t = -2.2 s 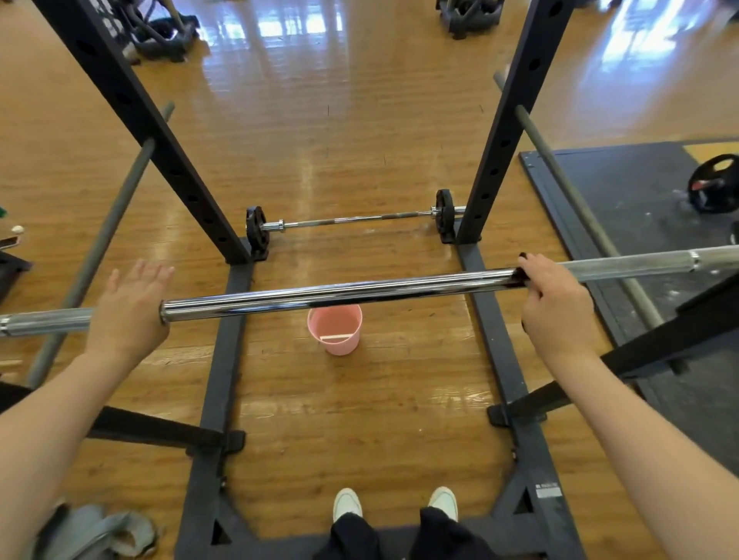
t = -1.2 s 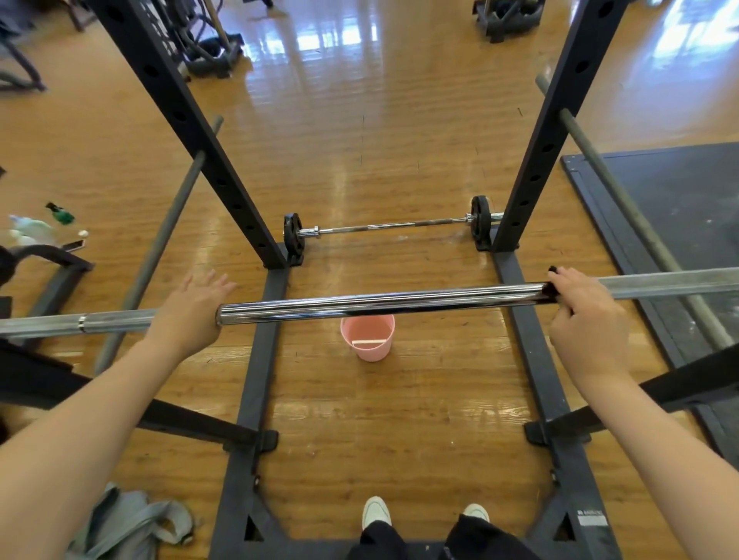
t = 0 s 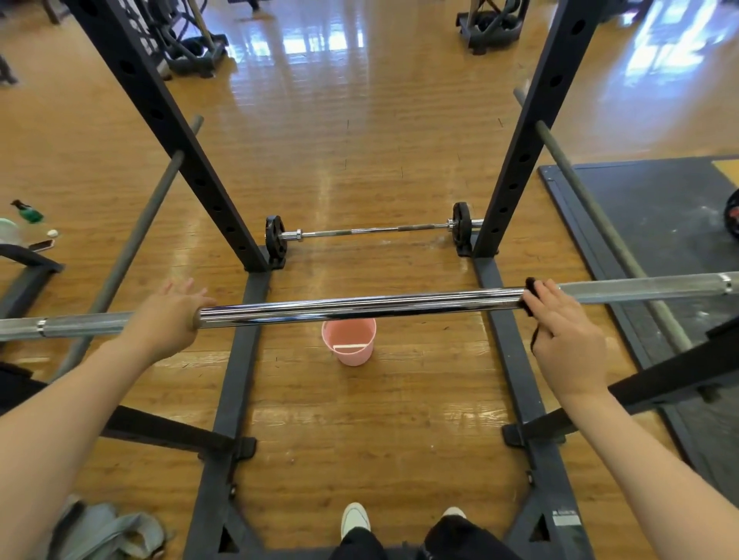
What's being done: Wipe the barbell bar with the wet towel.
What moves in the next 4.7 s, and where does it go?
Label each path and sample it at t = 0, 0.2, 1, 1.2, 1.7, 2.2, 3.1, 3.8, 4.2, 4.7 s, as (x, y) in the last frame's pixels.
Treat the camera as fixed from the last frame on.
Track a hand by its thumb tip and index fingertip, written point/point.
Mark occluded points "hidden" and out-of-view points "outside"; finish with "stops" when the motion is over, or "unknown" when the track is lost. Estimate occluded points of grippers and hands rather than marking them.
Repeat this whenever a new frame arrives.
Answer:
dark blue towel: (530, 299) (518, 301) (523, 303) (500, 301) (519, 301) (538, 297) (516, 303) (512, 305) (522, 304) (532, 300)
left hand: (191, 312)/(218, 286) (190, 316)/(217, 292) (196, 311)/(222, 281) (192, 312)/(221, 282) (192, 312)/(210, 274) (181, 316)/(202, 283) (174, 328)/(191, 293) (182, 331)/(193, 285) (178, 330)/(191, 282) (193, 311)/(216, 272)
right hand: (541, 320)/(530, 291) (527, 318)/(518, 289) (535, 318)/(526, 289) (514, 313)/(505, 292) (532, 312)/(522, 291) (551, 313)/(541, 285) (528, 322)/(518, 291) (523, 325)/(512, 294) (534, 318)/(524, 288) (544, 315)/(536, 283)

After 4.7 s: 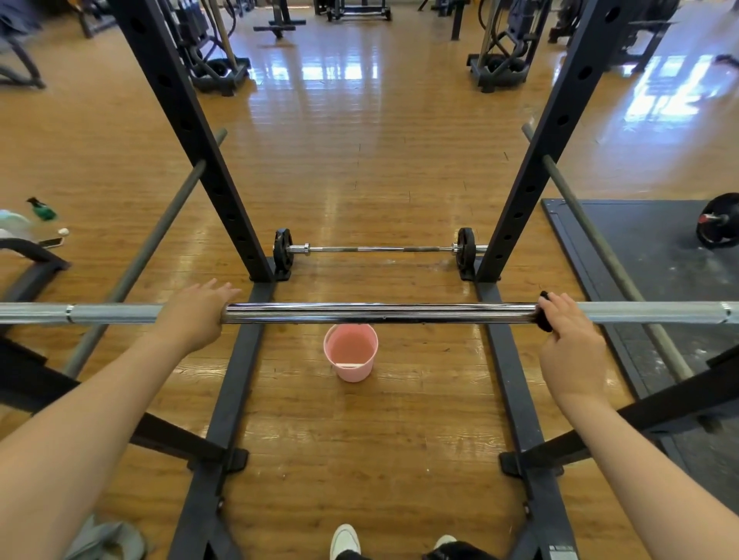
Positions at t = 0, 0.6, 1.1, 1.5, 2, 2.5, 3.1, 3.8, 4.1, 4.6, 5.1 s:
dark blue towel: (543, 316) (523, 318) (538, 319) (530, 320) (526, 324) (529, 315) (527, 318) (516, 321) (543, 319) (531, 321) (501, 321)
left hand: (217, 306)/(240, 272) (221, 309)/(238, 274) (217, 315)/(227, 266) (194, 321)/(218, 283) (205, 328)/(206, 276) (204, 309)/(234, 283) (217, 308)/(230, 279) (211, 323)/(212, 269) (199, 315)/(214, 270) (204, 309)/(229, 265) (208, 304)/(228, 265)
right hand: (554, 331)/(546, 300) (536, 339)/(526, 306) (548, 338)/(541, 306) (537, 337)/(531, 305) (531, 336)/(532, 302) (533, 331)/(529, 303) (539, 334)/(531, 302) (523, 330)/(520, 298) (548, 334)/(549, 303) (536, 330)/(534, 298) (510, 337)/(505, 303)

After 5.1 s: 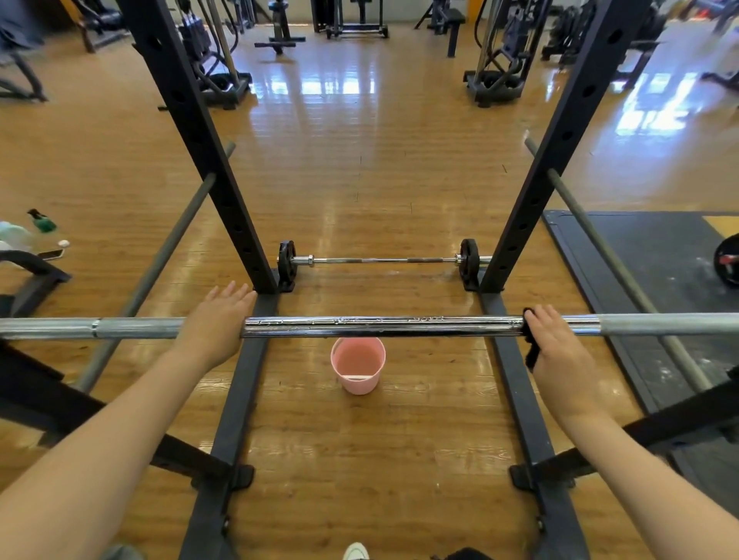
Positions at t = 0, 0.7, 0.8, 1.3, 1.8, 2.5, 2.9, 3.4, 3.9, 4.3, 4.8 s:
dark blue towel: (529, 334) (545, 330) (521, 336) (541, 338) (545, 328) (547, 334) (538, 337) (536, 332) (528, 329) (514, 329) (517, 330)
left hand: (234, 318)/(253, 279) (237, 325)/(262, 287) (233, 328)/(251, 285) (228, 335)/(249, 291) (246, 324)/(261, 281) (239, 331)/(243, 281) (249, 319)/(272, 295) (227, 337)/(234, 291) (235, 321)/(261, 294) (243, 327)/(251, 285) (226, 333)/(239, 296)
right hand: (539, 350)/(533, 316) (554, 342)/(549, 311) (530, 348)/(526, 313) (550, 348)/(544, 316) (557, 341)/(550, 312) (554, 345)/(546, 315) (545, 347)/(536, 316) (545, 347)/(536, 315) (540, 346)/(531, 314) (525, 345)/(519, 314) (524, 340)/(522, 311)

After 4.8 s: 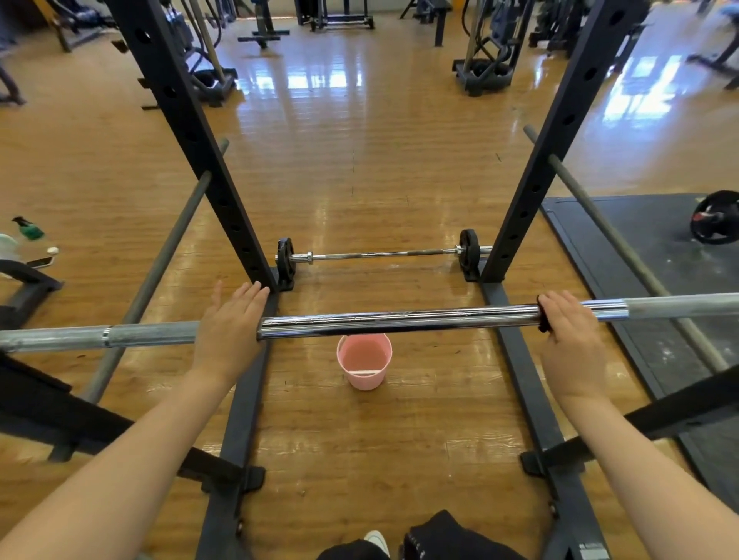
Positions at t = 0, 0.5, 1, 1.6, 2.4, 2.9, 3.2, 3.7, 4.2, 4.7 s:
dark blue towel: (543, 319) (542, 318) (521, 320) (533, 311) (531, 320) (507, 314) (484, 317) (469, 318) stops
left hand: (243, 335)/(254, 296) (242, 337)/(255, 302) (244, 335)/(257, 299) (239, 336)/(256, 307) (243, 337)/(256, 307) (238, 330)/(254, 300) (250, 323)/(274, 301) (250, 323)/(263, 279) (254, 326)/(263, 285) (253, 331)/(263, 290)
right hand: (550, 328)/(548, 299) (545, 323)/(541, 298) (532, 329)/(525, 299) (543, 315)/(539, 294) (537, 331)/(534, 292) (521, 338)/(510, 305) (501, 340)/(490, 305) (483, 340)/(473, 306) stops

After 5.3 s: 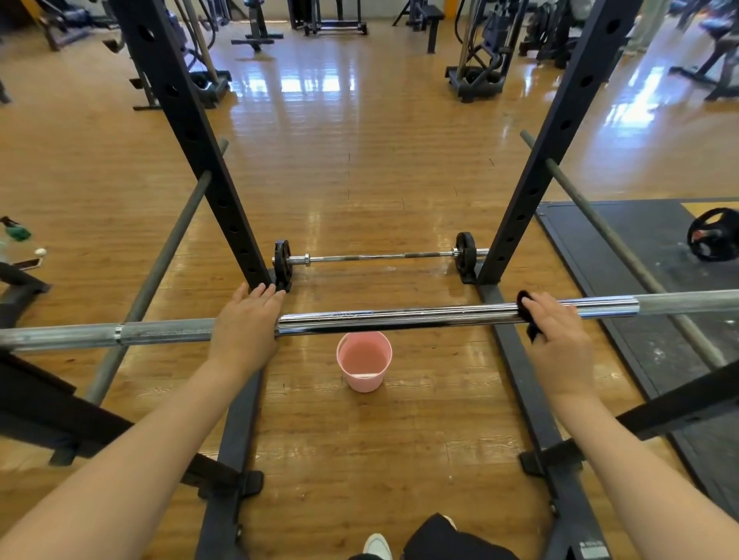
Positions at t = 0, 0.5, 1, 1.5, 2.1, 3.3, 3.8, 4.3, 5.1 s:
dark blue towel: (527, 313) (530, 308) (538, 310) (486, 312) (493, 317) (426, 316) (425, 317) (401, 319) (473, 317)
left hand: (269, 323)/(279, 283) (262, 335)/(273, 296) (262, 338)/(275, 302) (264, 323)/(291, 297) (263, 324)/(287, 273) (256, 327)/(276, 292) (266, 319)/(293, 283) (266, 322)/(293, 277) (270, 321)/(295, 285)
right hand: (534, 325)/(530, 301) (538, 325)/(535, 299) (545, 330)/(544, 301) (499, 329)/(492, 302) (503, 332)/(495, 302) (441, 327)/(430, 303) (445, 326)/(430, 302) (414, 338)/(398, 306) (485, 332)/(476, 303)

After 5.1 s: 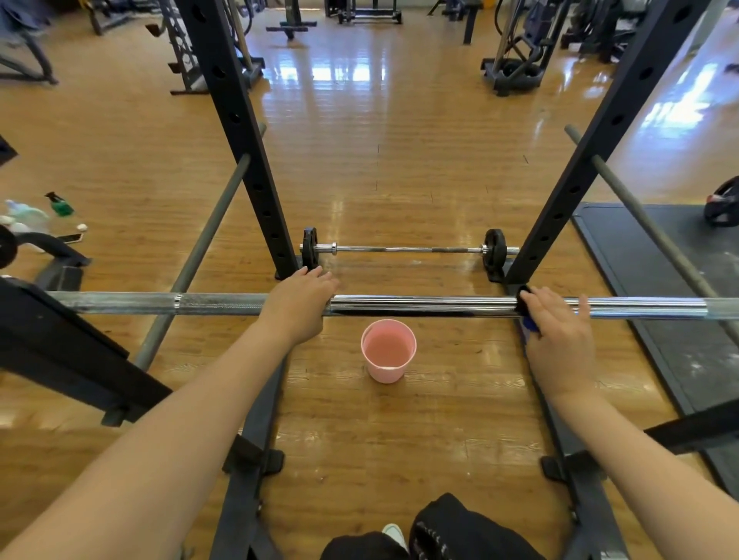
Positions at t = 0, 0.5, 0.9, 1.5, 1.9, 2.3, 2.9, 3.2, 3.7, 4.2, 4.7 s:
dark blue towel: (525, 309) (498, 309) (468, 309) (497, 315) (459, 316) (442, 315) (458, 315) (513, 313) (514, 319) (640, 319) (596, 316)
long chrome barbell bar: (503, 306) (502, 307) (498, 306) (494, 307) (495, 306) (498, 306) (499, 306) (498, 306) (499, 307) (485, 309) (492, 309)
left hand: (319, 301)/(345, 266) (322, 296)/(341, 266) (318, 305)/(337, 272) (311, 293)/(335, 250) (308, 301)/(342, 254) (308, 299)/(338, 250) (314, 300)/(340, 250) (314, 299)/(341, 251) (313, 301)/(337, 255) (300, 309)/(319, 273) (309, 300)/(330, 256)
right hand: (538, 327)/(531, 296) (520, 322)/(503, 294) (491, 323)/(473, 294) (514, 328)/(499, 294) (479, 333)/(461, 295) (455, 323)/(441, 292) (473, 321)/(458, 292) (522, 313)/(515, 290) (524, 309)/(513, 290) (658, 311)/(641, 292) (611, 309)/(598, 291)

